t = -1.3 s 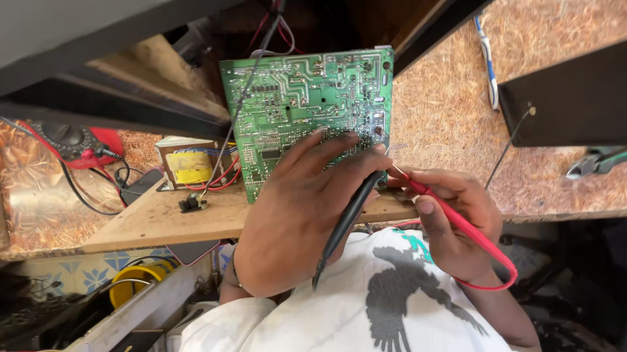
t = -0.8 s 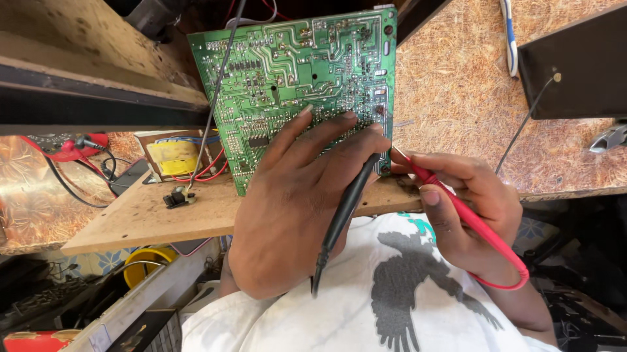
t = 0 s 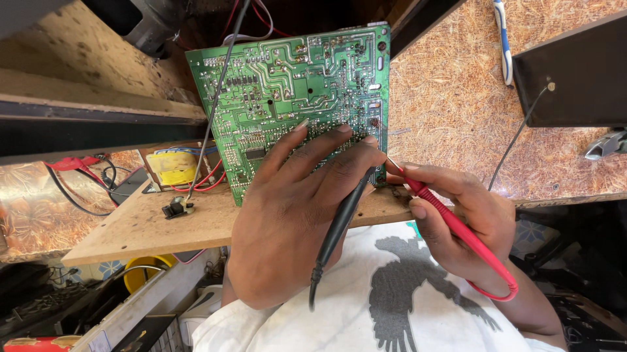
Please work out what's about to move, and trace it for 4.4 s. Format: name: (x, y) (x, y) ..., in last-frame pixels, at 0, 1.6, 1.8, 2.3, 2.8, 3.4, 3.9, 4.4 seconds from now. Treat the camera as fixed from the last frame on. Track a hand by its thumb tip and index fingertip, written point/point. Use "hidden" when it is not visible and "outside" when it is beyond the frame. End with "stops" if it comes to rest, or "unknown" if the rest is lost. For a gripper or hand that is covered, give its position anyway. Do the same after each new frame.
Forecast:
red multimeter probe: (452, 219) (442, 181) (437, 184) (438, 180) (447, 173) (447, 173) hidden hidden
black multimeter probe: (344, 215) (378, 271) (391, 286) (409, 259) (474, 255) (520, 215) (533, 188) (553, 193)
left hand: (355, 194)/(376, 154) (400, 273)/(404, 261) (417, 293)/(417, 268) (436, 253)/(443, 235) (498, 251)/(505, 241) (550, 221)/(540, 208) (565, 189)/(551, 174) (583, 198)/(569, 184)
right hand: (415, 203)/(416, 171) (458, 168)/(463, 149) (453, 170)/(460, 150) (456, 172)/(463, 149) outside/(598, 231) (547, 152)/(549, 152) (532, 152)/(544, 147) (518, 183)/(526, 171)

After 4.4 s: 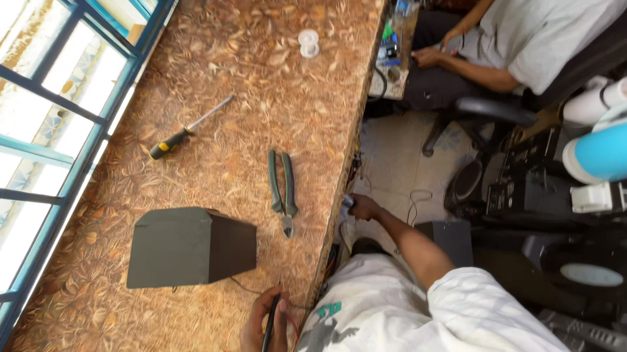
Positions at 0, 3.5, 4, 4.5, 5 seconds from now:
black multimeter probe: (270, 321) hidden (286, 313) (283, 328) (277, 327)
small black handheld device: (348, 202) (387, 257) (384, 255) (375, 207) (366, 206)
right hand: (349, 212)/(345, 198) (385, 261)/(392, 263) (390, 266)/(391, 262) (370, 209)/(373, 214) (331, 191)/(336, 183)

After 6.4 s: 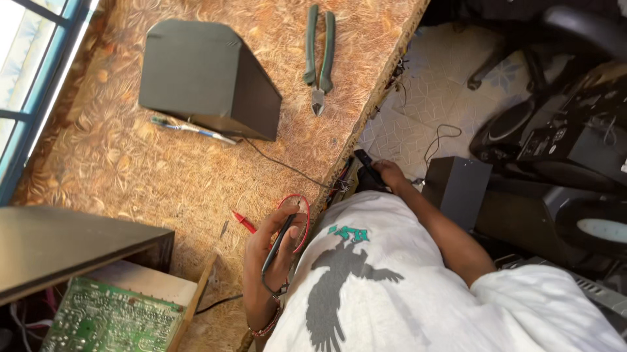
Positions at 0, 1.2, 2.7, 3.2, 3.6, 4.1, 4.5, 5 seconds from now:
red multimeter probe: (246, 224) (246, 224) (236, 235) (180, 273) (166, 296) (165, 298) (180, 291) (180, 292)
black multimeter probe: (278, 242) (266, 293) outside outside outside outside outside outside
left hand: (296, 226)/(298, 211) (277, 281)/(275, 257) outside outside outside outside/(72, 348) outside/(79, 344) outside/(81, 341)
right hand: (372, 161)/(371, 164) (331, 197)/(327, 194) (245, 232)/(224, 242) (151, 287)/(144, 267) (138, 310)/(130, 300) (136, 314)/(128, 304) (146, 304)/(146, 291) (146, 306)/(145, 292)

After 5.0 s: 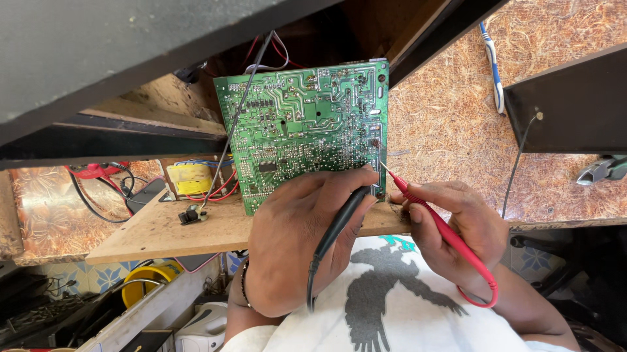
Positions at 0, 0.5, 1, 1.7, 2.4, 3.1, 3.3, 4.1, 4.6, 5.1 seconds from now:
left hand: (368, 200)/(372, 175) (368, 200)/(369, 175) (366, 200)/(370, 175) (366, 203)/(374, 183) (369, 204)/(372, 182) (368, 203)/(373, 180) (369, 202)/(372, 181) (368, 204)/(373, 182) (368, 206)/(372, 185) (369, 212)/(372, 190)

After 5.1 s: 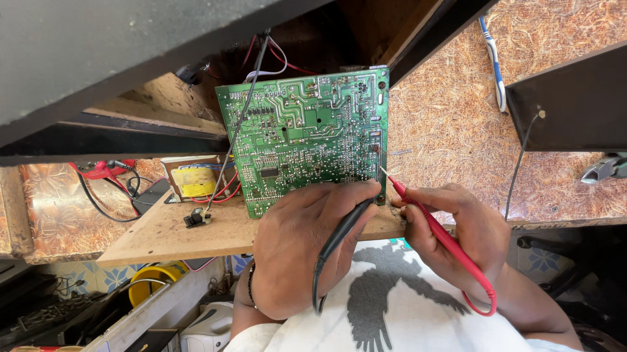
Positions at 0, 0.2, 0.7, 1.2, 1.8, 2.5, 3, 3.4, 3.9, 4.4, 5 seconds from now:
red multimeter probe: (441, 234) (442, 233) (443, 230) (443, 230) (444, 229) (444, 228) (442, 229) (443, 229) (443, 229) (428, 216) (477, 189)
right hand: (409, 200)/(411, 189) (409, 199)/(411, 186) (410, 196)/(415, 183) (410, 196)/(415, 184) (411, 194)/(412, 182) (411, 195)/(415, 183) (408, 197)/(410, 182) (409, 196)/(414, 182) (409, 197)/(416, 183) (406, 203)/(407, 179) (448, 198)/(435, 166)

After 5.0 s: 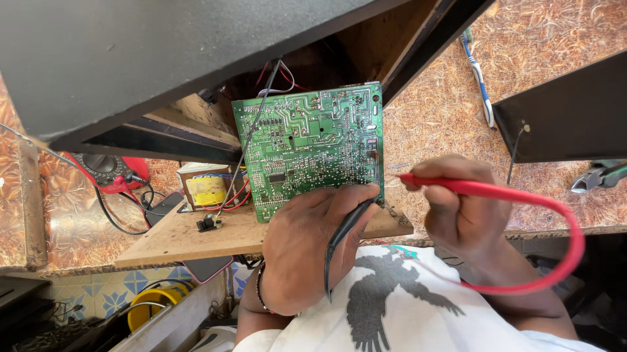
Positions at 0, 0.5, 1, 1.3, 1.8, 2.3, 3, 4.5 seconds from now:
red multimeter probe: (462, 187) (440, 166) (407, 185) (432, 171) (445, 194) (423, 192) (473, 210) (432, 237)
black multimeter probe: (349, 224) (349, 223) (352, 230) (349, 225) (350, 221) (350, 219) (346, 223) (324, 271)
left hand: (372, 212)/(373, 190) (372, 211)/(372, 194) (370, 208)/(369, 193) (372, 208)/(371, 192) (373, 209)/(372, 191) (371, 208)/(372, 194) (371, 210)/(375, 190) (337, 237)/(374, 217)
right hand: (437, 195)/(425, 168) (407, 169)/(397, 153) (370, 172)/(378, 159) (383, 168)/(384, 155) (421, 193)/(409, 170) (400, 187)/(390, 170) (448, 202)/(435, 163) (405, 239)/(397, 199)

